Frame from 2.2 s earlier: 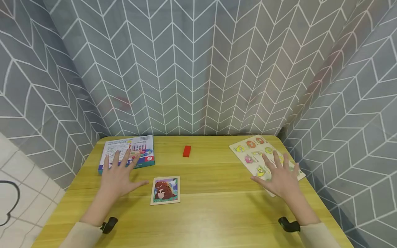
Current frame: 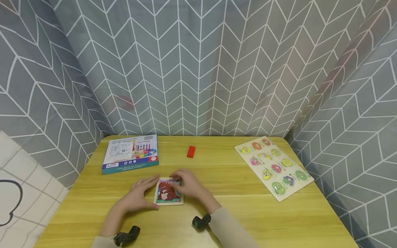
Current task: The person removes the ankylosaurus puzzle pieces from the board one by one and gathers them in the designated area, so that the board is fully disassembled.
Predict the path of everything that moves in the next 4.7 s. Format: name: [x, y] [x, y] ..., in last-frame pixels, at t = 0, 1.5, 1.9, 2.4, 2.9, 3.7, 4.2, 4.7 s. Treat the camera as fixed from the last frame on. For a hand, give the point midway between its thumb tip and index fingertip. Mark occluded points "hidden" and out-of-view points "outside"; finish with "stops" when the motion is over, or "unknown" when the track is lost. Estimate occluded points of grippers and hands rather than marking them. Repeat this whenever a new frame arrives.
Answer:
right hand: [168, 182] [159, 185] stops

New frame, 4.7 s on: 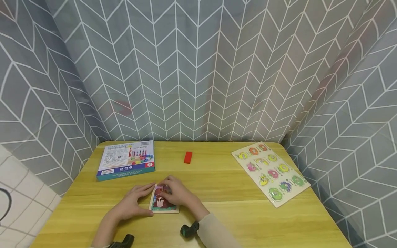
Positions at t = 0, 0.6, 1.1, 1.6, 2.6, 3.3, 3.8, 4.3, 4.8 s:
brown and lilac jigsaw piece: [160, 189] [160, 188] [174, 182] [188, 183] stops
right hand: [157, 191] [157, 189] [172, 183] [187, 184] [185, 183] [185, 184] [185, 182] [179, 178] [164, 183]

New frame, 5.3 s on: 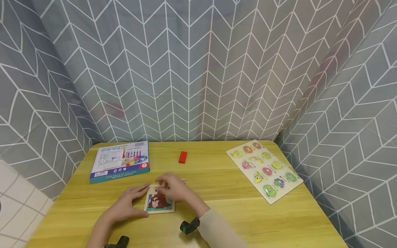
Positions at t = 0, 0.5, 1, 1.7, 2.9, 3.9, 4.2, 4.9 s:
brown and lilac jigsaw piece with side tab: [161, 192] [161, 190] [162, 190] [162, 190] [161, 190] [162, 188] [163, 189] [182, 177]
right hand: [154, 187] [155, 192] [155, 193] [155, 193] [156, 192] [158, 192] [158, 191] [180, 179]

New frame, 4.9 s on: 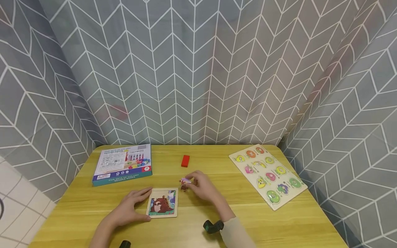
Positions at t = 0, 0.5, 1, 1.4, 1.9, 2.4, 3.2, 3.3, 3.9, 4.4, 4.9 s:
brown and lilac jigsaw piece with side tab: [185, 181] [197, 185] stops
right hand: [183, 183] [196, 187] [196, 187] [196, 187] [196, 187] [191, 181] [166, 200] [165, 200] [165, 200] [166, 198] [169, 195]

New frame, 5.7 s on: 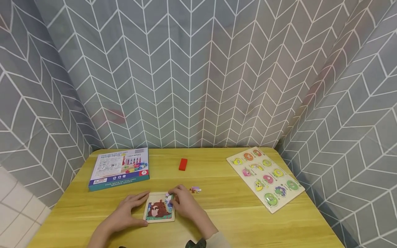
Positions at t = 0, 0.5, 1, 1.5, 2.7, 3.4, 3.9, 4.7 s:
lilac, white and green jigsaw piece: [169, 198] [169, 198] [173, 194] [201, 184] [208, 189] stops
right hand: [167, 198] [167, 198] [170, 193] [199, 184] [207, 190] [207, 188] [196, 185] [151, 200]

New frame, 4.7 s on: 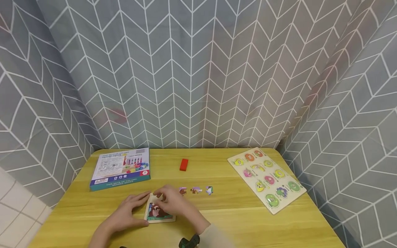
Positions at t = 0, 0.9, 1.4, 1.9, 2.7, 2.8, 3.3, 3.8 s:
right hand: [152, 200] [150, 206] stops

